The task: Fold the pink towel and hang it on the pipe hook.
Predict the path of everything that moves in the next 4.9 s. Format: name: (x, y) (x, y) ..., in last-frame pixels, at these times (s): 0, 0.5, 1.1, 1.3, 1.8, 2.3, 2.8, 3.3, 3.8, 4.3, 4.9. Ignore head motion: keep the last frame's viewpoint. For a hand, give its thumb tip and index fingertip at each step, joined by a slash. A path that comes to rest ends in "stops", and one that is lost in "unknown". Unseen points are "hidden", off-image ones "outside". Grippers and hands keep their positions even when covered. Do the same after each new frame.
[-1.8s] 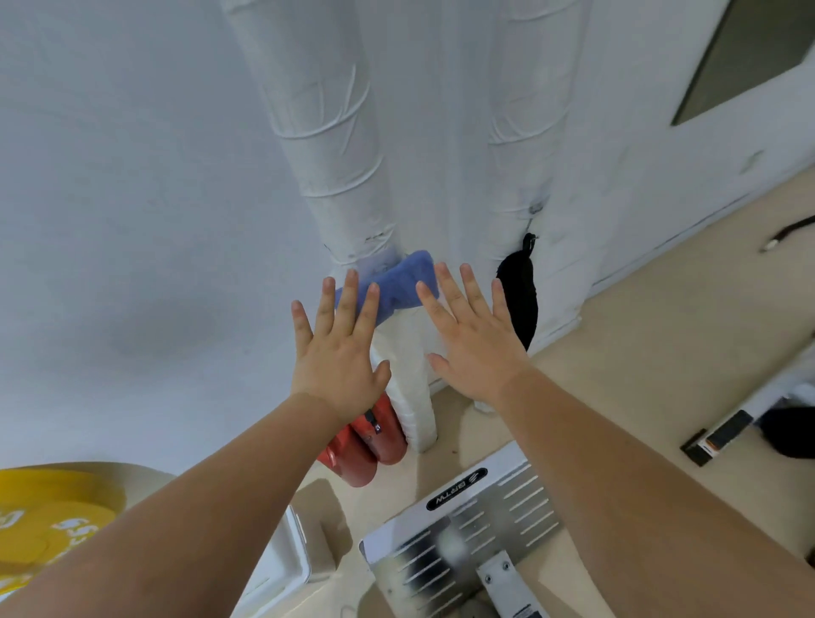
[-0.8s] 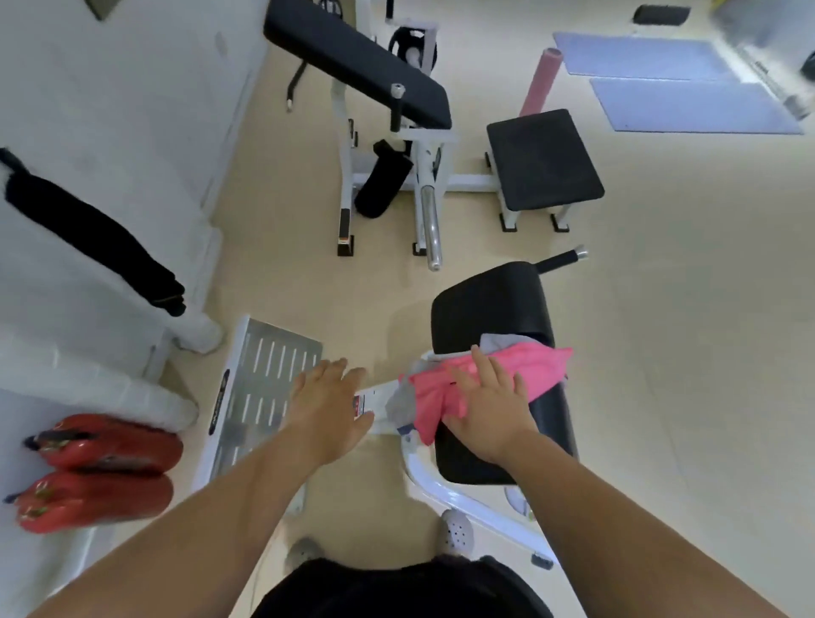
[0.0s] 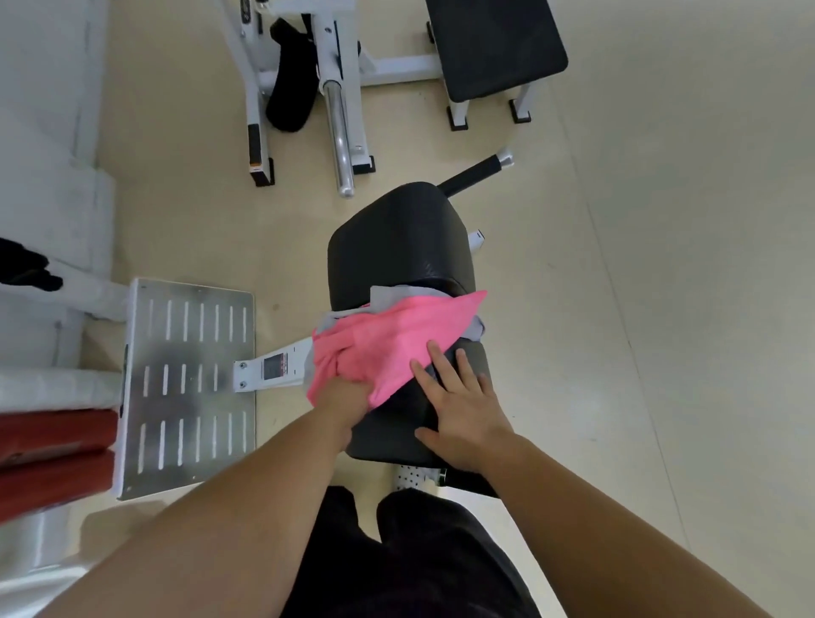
pink towel: (388, 342) (403, 326) (293, 426) (154, 458) outside outside outside outside outside outside outside
left hand: (367, 390)/(369, 390) (342, 352)/(361, 336) (225, 376)/(219, 380) (14, 454)/outside outside outside outside outside outside outside outside
right hand: (419, 427)/(415, 356) (407, 371)/(404, 340) (272, 320)/(295, 353) (147, 247)/(126, 303) outside outside outside outside outside outside outside

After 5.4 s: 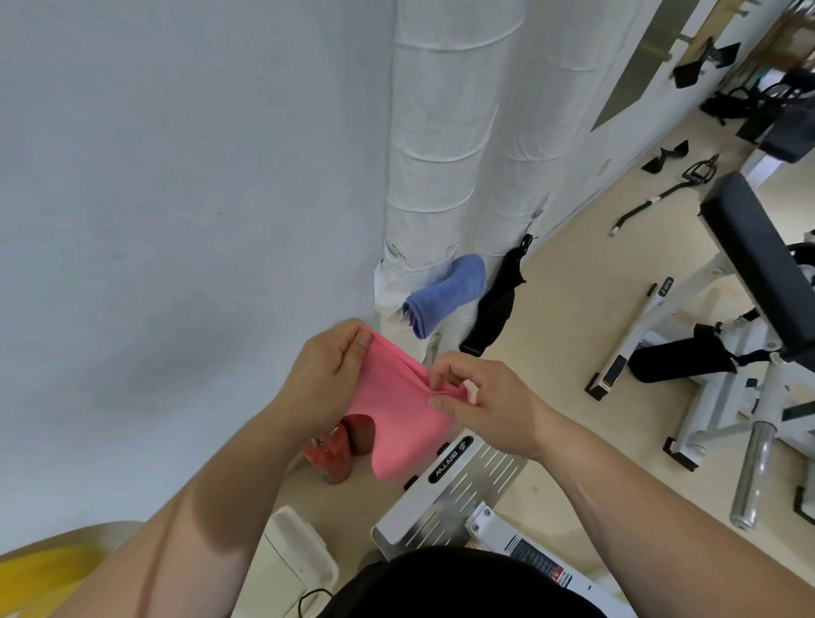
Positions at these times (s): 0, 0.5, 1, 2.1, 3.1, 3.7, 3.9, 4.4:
pink towel: (397, 408) (399, 395) (448, 395) (634, 278) (683, 328) (593, 305) (596, 311) (599, 338)
left hand: (362, 331)/(362, 358) (312, 308)/(321, 335) (342, 329)/(361, 349) (585, 270)/(591, 293) (644, 278)/(670, 279) (515, 261)/(526, 267) (538, 266)/(535, 283) (541, 298)/(535, 308)
right hand: (431, 399)/(436, 396) (491, 417)/(523, 425) (564, 380)/(582, 388) (672, 238)/(679, 218) (662, 281)/(673, 283) (663, 286)/(659, 298) (645, 292)/(663, 293) (637, 295)/(646, 301)

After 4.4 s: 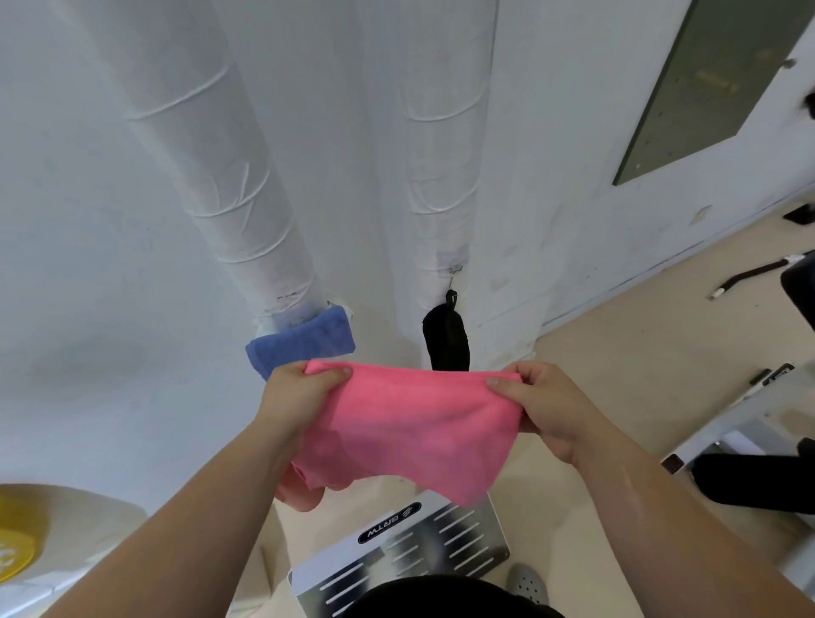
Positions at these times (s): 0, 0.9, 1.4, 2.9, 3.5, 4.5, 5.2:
pink towel: (410, 427) (420, 444) (418, 429) (443, 380) (416, 311) (407, 347) (397, 273)
left hand: (347, 365)/(341, 376) (403, 396)/(424, 414) (400, 379)/(422, 379) (426, 288)/(469, 302) (347, 234)/(396, 209) (412, 364)/(422, 308) (366, 277)/(337, 178)
right hand: (488, 383)/(493, 392) (416, 406)/(416, 405) (435, 395)/(419, 372) (493, 311)/(507, 284) (470, 386)/(463, 371) (419, 321)/(410, 295) (450, 201)/(470, 136)

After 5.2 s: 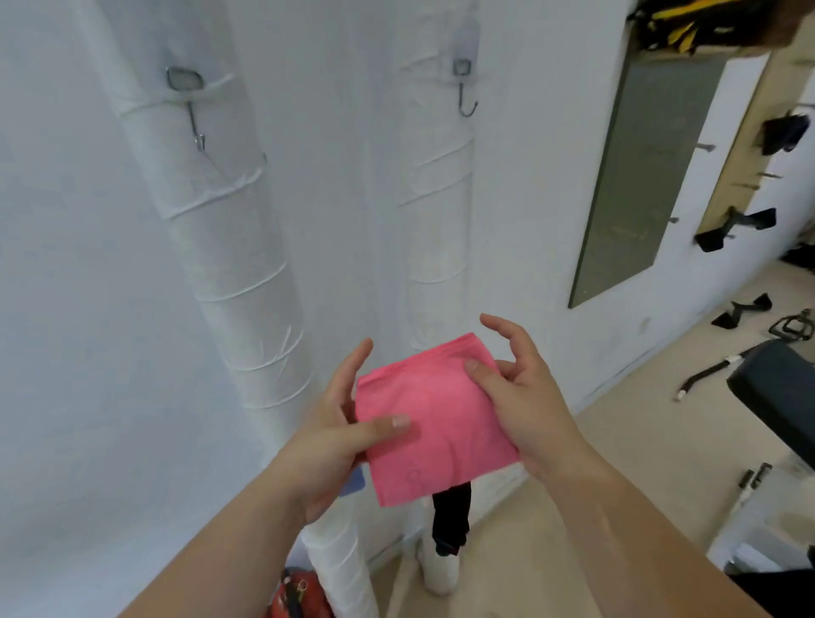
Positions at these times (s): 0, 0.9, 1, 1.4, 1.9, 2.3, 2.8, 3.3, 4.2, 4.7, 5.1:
pink towel: (433, 418) (502, 200) (506, 186) (495, 78) (462, 72) (458, 91) (453, 90) (452, 92) (470, 86) (466, 93) (466, 93)
left hand: (413, 426)/(377, 342) (514, 213)/(503, 175) (519, 192)/(505, 170) (480, 59)/outside (460, 91)/(458, 30) (456, 110)/(440, 73) (444, 99)/(454, 36) (461, 94)/(442, 39) (472, 113)/(460, 40) (443, 156)/(412, 66) (293, 327)/(279, 227)
right hand: (468, 357)/(479, 313) (541, 212)/(529, 180) (544, 194)/(542, 180) (543, 64)/(545, 38) (478, 82)/(489, 58) (474, 101)/(490, 85) (479, 79)/(482, 24) (480, 77)/(479, 28) (498, 91)/(513, 28) (472, 137)/(494, 65) (332, 266)/(361, 184)

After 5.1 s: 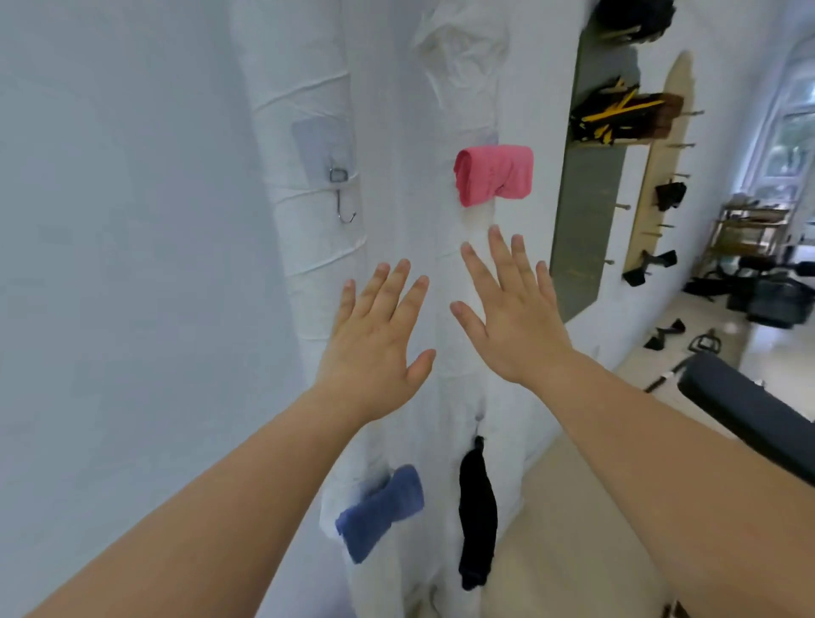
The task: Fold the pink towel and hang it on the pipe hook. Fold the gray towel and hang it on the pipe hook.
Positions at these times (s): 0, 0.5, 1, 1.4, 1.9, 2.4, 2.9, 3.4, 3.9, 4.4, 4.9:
left hand: (431, 345)/(417, 273) (457, 551)/(450, 467) outside unknown
right hand: (457, 299)/(471, 241) (507, 583)/(529, 499) outside unknown

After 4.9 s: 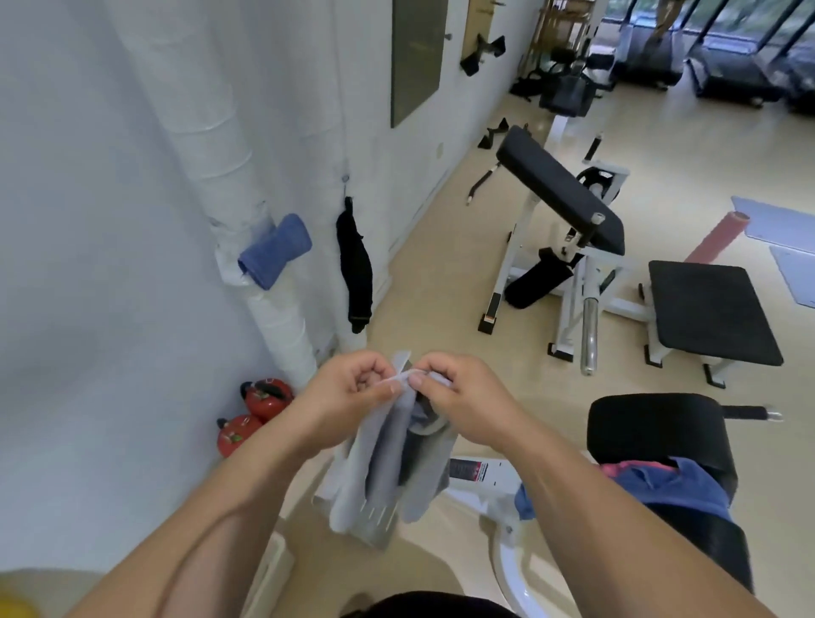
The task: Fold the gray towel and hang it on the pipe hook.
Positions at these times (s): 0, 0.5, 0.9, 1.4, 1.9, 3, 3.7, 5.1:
gray towel: (392, 446) (350, 368) (341, 366) (382, 266) (391, 283) (381, 280) (372, 295) (415, 291)
left hand: (398, 380)/(388, 390) (303, 352)/(301, 366) (348, 294)/(337, 303) (366, 242)/(371, 248) (373, 236)/(386, 235) (341, 230)/(356, 233) (276, 268)/(291, 273) (391, 253)/(401, 255)
right hand: (412, 375)/(415, 389) (402, 312)/(398, 311) (362, 283)/(363, 291) (390, 229)/(394, 226) (383, 237)/(383, 229) (388, 276)/(401, 272) (430, 255)/(441, 259) (399, 253)/(408, 229)

